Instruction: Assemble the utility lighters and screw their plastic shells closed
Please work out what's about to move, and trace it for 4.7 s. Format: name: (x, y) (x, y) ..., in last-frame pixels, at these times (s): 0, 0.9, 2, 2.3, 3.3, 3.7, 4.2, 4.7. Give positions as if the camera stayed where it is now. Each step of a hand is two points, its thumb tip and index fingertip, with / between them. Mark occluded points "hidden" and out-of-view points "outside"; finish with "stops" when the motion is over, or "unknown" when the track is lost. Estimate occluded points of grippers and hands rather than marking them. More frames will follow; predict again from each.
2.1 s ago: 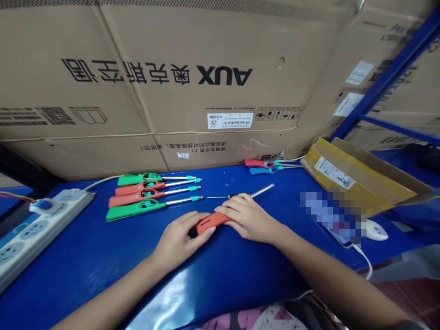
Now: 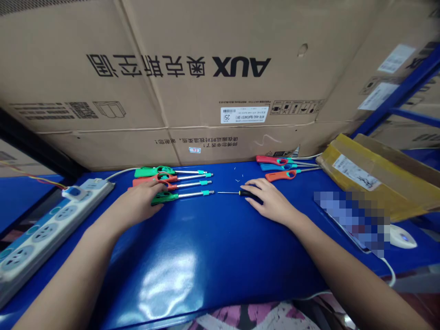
green lighter shell half: (162, 197) (219, 227) (213, 231) (222, 220) (221, 223) (227, 228) (226, 235) (226, 235)
green lighter shell half: (163, 194) (219, 223) (217, 203) (217, 199) stops
lighter mechanism with metal nozzle: (184, 195) hidden (224, 227) (231, 214) (223, 206) (223, 206) (220, 210) (221, 213)
small teal trigger: hidden (226, 220) (227, 224) (229, 219) (234, 205) stops
black and yellow screwdriver: (245, 192) (262, 194) stops
left hand: (164, 199)/(169, 193) (217, 237)/(223, 208) (206, 247)/(206, 228) (208, 221)/(215, 215) (214, 237)/(216, 225) (215, 238)/(217, 227) (210, 215)/(211, 210) (215, 215)/(214, 211)
right hand: (248, 197)/(240, 189) (238, 222)/(233, 211) (241, 237)/(243, 224) (241, 217)/(243, 221) (244, 223)/(246, 220) (242, 207)/(239, 207) (234, 213)/(232, 211) (238, 213)/(231, 212)

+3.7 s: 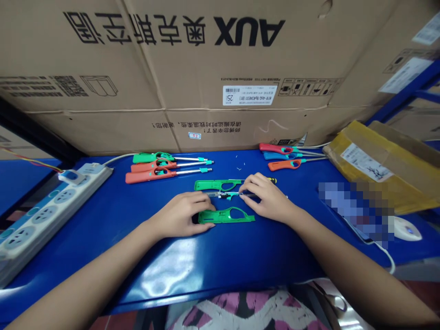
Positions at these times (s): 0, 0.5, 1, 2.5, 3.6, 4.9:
green lighter shell half: (225, 216) (225, 223) (225, 223) (225, 223) (225, 226) (225, 220)
lighter mechanism with metal nozzle: (223, 194) (220, 199) (220, 202) (224, 208) (223, 223) (225, 219)
left hand: (214, 225)/(216, 215) (209, 203)/(210, 198) (214, 203)/(213, 199) (212, 212)/(223, 216) (214, 228)/(219, 226) (215, 223)/(222, 222)
right hand: (242, 196)/(239, 196) (234, 202)/(231, 200) (238, 202)/(231, 201) (226, 211)/(221, 206) (228, 220)/(231, 225) (229, 215)/(232, 213)

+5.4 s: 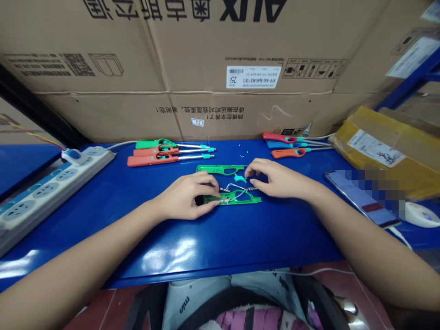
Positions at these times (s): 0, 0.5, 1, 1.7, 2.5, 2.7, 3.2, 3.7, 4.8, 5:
right hand: (253, 181)/(247, 180) (259, 189)/(257, 191) (258, 195)/(256, 197) (258, 193)/(255, 196) (258, 193)/(255, 198) (262, 191)/(259, 200) (253, 192)/(255, 193) (245, 188)/(247, 188) (246, 198)/(232, 201) (251, 211)/(238, 211)

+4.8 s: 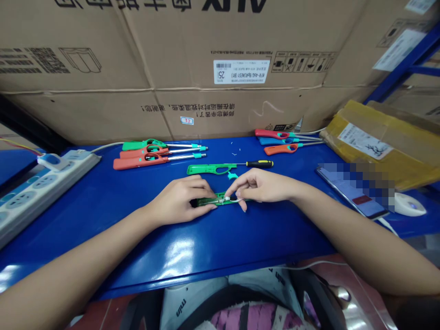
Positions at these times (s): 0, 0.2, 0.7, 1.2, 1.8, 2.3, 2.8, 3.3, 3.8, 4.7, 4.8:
left hand: (214, 205)/(219, 201) (214, 205)/(218, 202) (214, 205)/(218, 202) (215, 206)/(219, 201) (215, 206)/(219, 202) (215, 206)/(219, 201) (215, 206)/(219, 202) (216, 206)/(219, 199) (214, 205)/(224, 194) stops
right hand: (238, 197)/(225, 201) (243, 210)/(231, 212) (235, 216)/(231, 213) (234, 196)/(229, 194) (229, 195)/(226, 194) (230, 197)/(226, 193) (232, 193)/(222, 196) (237, 194)/(222, 201) (235, 190)/(236, 190) (240, 196)/(237, 203) (239, 196)/(237, 202)

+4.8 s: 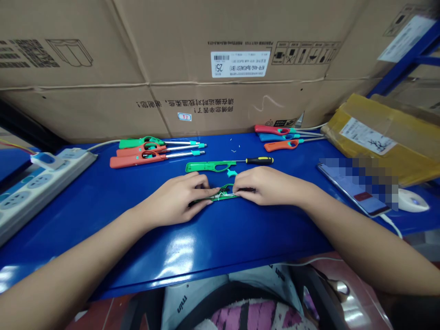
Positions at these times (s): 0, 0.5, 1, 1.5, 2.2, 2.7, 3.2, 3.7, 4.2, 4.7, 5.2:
left hand: (210, 200)/(222, 191) (210, 200)/(222, 191) (213, 201)/(227, 194) (212, 202)/(230, 196) (214, 204)/(223, 201) (220, 202)/(222, 204) (218, 201)/(223, 203) (219, 202)/(222, 204) (219, 206)/(224, 205) (217, 204)/(225, 201) (217, 204)/(226, 201)

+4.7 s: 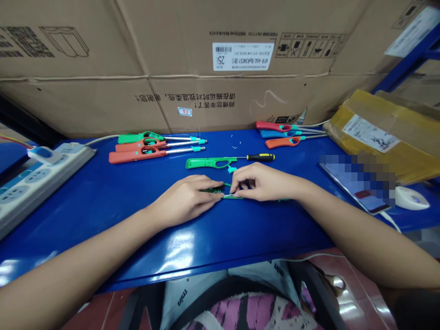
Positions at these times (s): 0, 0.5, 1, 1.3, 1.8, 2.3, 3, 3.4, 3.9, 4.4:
lighter mechanism with metal nozzle: (226, 196) (226, 196) (226, 197) (227, 198) (227, 198) (228, 198) (229, 199) (220, 197) (220, 198) (217, 195)
left hand: (217, 200)/(226, 197) (218, 200)/(226, 197) (218, 200)/(227, 197) (214, 202)/(227, 199) (215, 202)/(227, 200) (214, 203)/(228, 200) (218, 203)/(228, 202) (222, 202)/(225, 189) stops
right hand: (236, 195)/(233, 198) (235, 196)/(234, 198) (231, 195)/(232, 197) (234, 196)/(232, 197) (234, 197)/(234, 200) (235, 198)/(233, 200) (230, 199)/(229, 190) (234, 198)/(220, 188) (240, 205)/(228, 187) (249, 194)/(247, 198)

